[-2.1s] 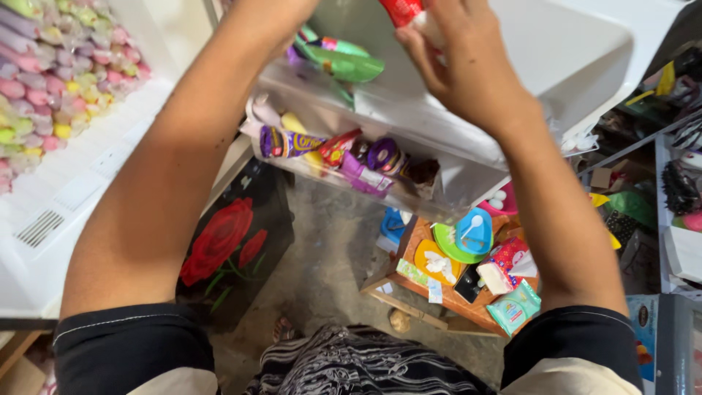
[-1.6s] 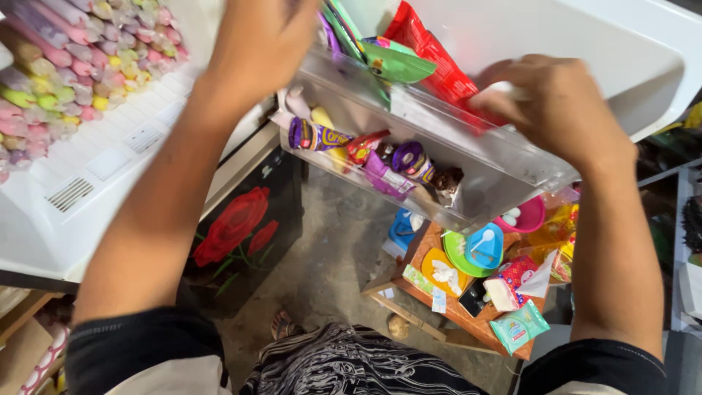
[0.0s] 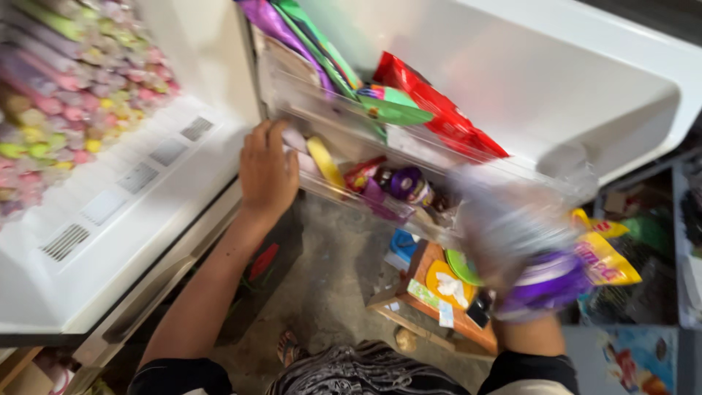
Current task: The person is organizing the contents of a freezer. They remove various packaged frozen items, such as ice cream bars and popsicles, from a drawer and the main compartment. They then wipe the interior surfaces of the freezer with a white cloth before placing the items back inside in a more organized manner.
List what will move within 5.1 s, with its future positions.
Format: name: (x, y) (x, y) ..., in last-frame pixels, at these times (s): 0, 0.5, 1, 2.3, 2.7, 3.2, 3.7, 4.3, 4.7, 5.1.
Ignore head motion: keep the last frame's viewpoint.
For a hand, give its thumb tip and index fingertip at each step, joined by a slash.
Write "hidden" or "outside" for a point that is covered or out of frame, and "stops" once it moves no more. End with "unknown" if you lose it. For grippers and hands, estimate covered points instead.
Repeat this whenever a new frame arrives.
purple Cornetto cone: (535, 269) (519, 103) (509, 112) stops
crumpled white cloth: (429, 162) (543, 133) (420, 235) (375, 288) (375, 285) (388, 303) (355, 303) (357, 297) (359, 293) (376, 302)
pale lilac ice pop: (294, 140) (308, 141) (260, 140) hidden hidden hidden hidden hidden hidden hidden
yellow ice pop: (325, 161) (325, 161) (325, 161) (325, 161) (325, 161) (330, 145) outside outside outside outside
left hand: (296, 153)/(288, 123) (302, 127)/(300, 123) (235, 122)/(238, 126) (56, 106)/(41, 77) (267, 164)/(274, 151) (341, 139)/(311, 108) (62, 214)/(32, 198) (22, 185)/outside (83, 179)/(60, 155) (309, 159)/(312, 145)
right hand: (448, 208)/(456, 187) (500, 134)/(542, 125) (394, 227)/(397, 221) (360, 260)/(354, 266) (359, 266)/(355, 266) (368, 282)/(363, 282) (335, 282)/(331, 282) (342, 274)/(337, 276) (345, 273)/(341, 274) (359, 283)/(354, 283)

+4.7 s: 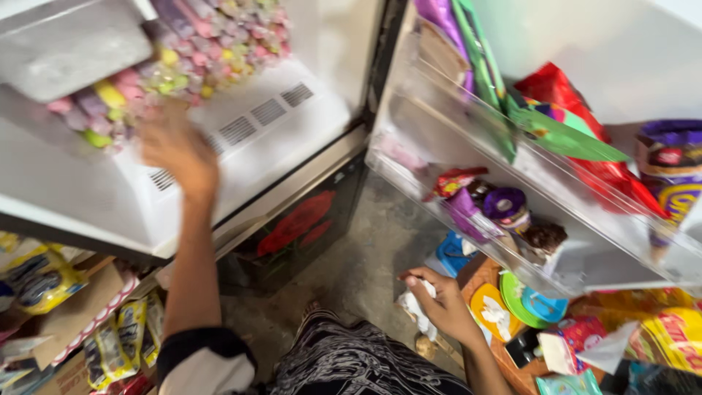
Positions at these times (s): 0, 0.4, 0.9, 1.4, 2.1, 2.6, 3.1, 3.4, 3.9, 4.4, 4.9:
crumpled white cloth: (418, 304) (434, 318) (434, 328) (434, 302) (292, 218) (217, 203) (264, 157) (289, 133) (325, 99) (199, 256) (282, 226)
pale pink ice pop: (401, 153) (401, 153) (430, 181) (426, 156) (264, 215) (166, 177) hidden hidden hidden hidden hidden
left hand: (192, 127)/(181, 100) (402, 160)/(409, 146) (411, 171)/(424, 163) (409, 165)/(416, 142) (291, 217)/(285, 200) (174, 182)/(162, 151) (129, 129)/(88, 122) (127, 137)/(83, 123) (173, 210)/(136, 185) (167, 272)/(141, 251) (229, 254)/(226, 234)
right hand: (408, 281)/(402, 280) (422, 295)/(415, 293) (420, 307)/(412, 305) (442, 278)/(433, 264) (305, 216)/(299, 190) (197, 165)/(196, 173) (122, 122)/(118, 104) (149, 126)/(155, 99) (312, 114)/(309, 101) (217, 265)/(199, 262) (294, 237)/(287, 234)

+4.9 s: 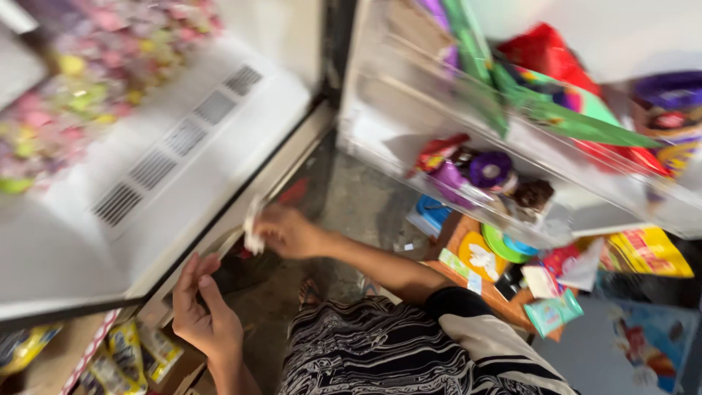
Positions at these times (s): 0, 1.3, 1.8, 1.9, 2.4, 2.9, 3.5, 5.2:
purple Cornetto cone: (671, 121) outside (324, 140) (258, 136) hidden hidden outside outside
green melon ice cream packet: (570, 113) (570, 113) (570, 113) (570, 113) (570, 113) (570, 113) (570, 113) (198, 181)
crumpled white cloth: (254, 226) outside (372, 171) (305, 171) (183, 65) outside (606, 236) hidden
left hand: (202, 278)/(193, 257) (463, 221)/(495, 183) (344, 204)/(346, 183) (293, 185)/(294, 168) (152, 251)/(149, 216) (158, 246)/(158, 217) (315, 171)/(309, 176) (212, 190)/(219, 159)
right hand: (270, 235)/(262, 233) (673, 108)/outside (326, 165)/(365, 166) (263, 155)/(298, 146) (45, 4)/outside outside (481, 177)/(562, 124) unknown

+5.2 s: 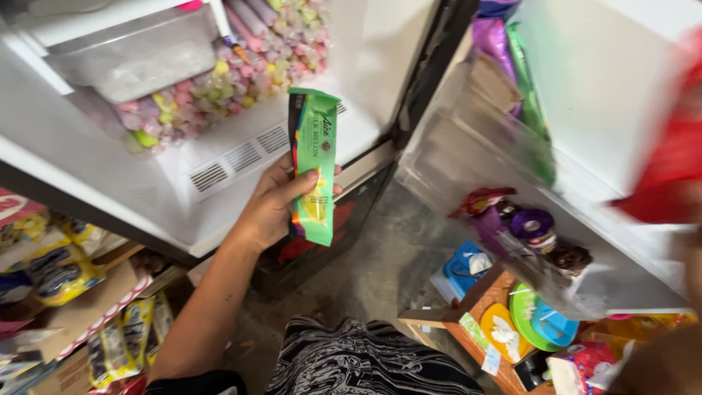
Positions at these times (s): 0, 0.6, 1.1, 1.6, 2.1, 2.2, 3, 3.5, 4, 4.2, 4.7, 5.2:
red ice cream packet: hidden (348, 201) (356, 167) (359, 176) (299, 150) (282, 143) (185, 94) (200, 86) (213, 92) (274, 101) (288, 96) (286, 97)
green melon ice cream packet: (314, 165) (329, 217) (336, 206) (333, 197) (286, 173) (269, 169) (168, 113) (173, 109) (187, 116) (195, 144) (213, 179) (205, 143)
crumpled white cloth: hidden (372, 234) hidden hidden hidden (330, 218) (220, 81) (232, 99) (251, 107) (332, 136) hidden hidden
left hand: (315, 177)/(323, 157) (322, 213)/(340, 201) (332, 202)/(345, 200) (325, 191)/(342, 185) (277, 170)/(292, 164) (261, 166)/(275, 160) (167, 105)/(137, 105) (161, 102)/(130, 91) (195, 125)/(156, 113) (218, 167)/(192, 151) (232, 186)/(206, 177) (235, 147)/(228, 136)

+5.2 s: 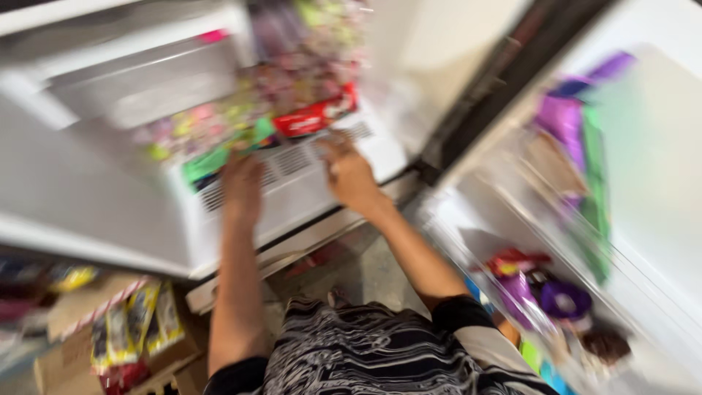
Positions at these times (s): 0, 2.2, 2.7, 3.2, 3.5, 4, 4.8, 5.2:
green melon ice cream packet: (225, 154) (223, 188) stops
green melon ice cream packet: (595, 192) outside (362, 174) (335, 105) (332, 108) (338, 104) stops
purple ice cream packet: (565, 118) hidden (286, 242) (271, 224) (252, 166) (234, 153) (230, 149) (235, 157)
crumpled white cloth: hidden hidden hidden hidden hidden (353, 180) (382, 135) (299, 257)
right hand: (328, 161)/(315, 141) (667, 352)/(656, 357) (383, 190)/(385, 189) (347, 121)/(345, 109) (350, 128)/(351, 108) (336, 172)/(342, 159) (390, 138)/(383, 126) (328, 245)/(311, 237)

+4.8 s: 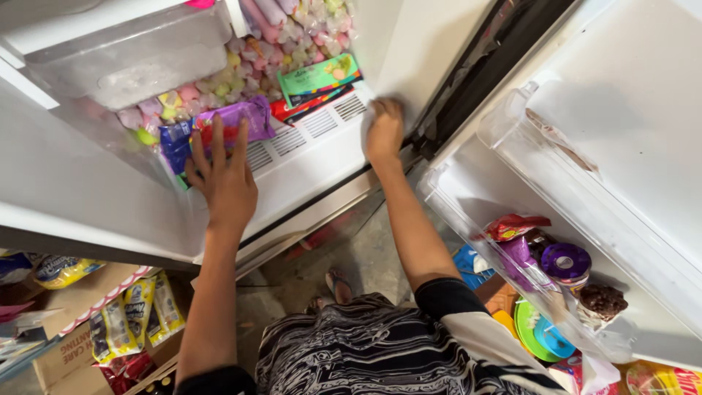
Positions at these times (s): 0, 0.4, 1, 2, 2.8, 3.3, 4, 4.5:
clear pouch of brown ice: (560, 140) (560, 140) (560, 140) (556, 143) (490, 188) (294, 136) (258, 9) hidden
crumpled white cloth: (371, 113) (294, 237) hidden (491, 329) (494, 300) (428, 286) (448, 301) (454, 304)
left hand: (244, 169)/(247, 124) (233, 255)/(219, 226) (221, 282)/(221, 258) (568, 153)/(587, 133) (468, 185)/(454, 187) (278, 140)/(280, 137) (261, 32)/(269, 28) (190, 56)/(191, 57)
right hand: (379, 116)/(372, 103) (322, 225)/(304, 217) (302, 231)/(295, 231) (475, 335)/(486, 326) (488, 306)/(502, 300) (420, 288)/(427, 281) (442, 301)/(447, 294) (449, 303)/(453, 296)

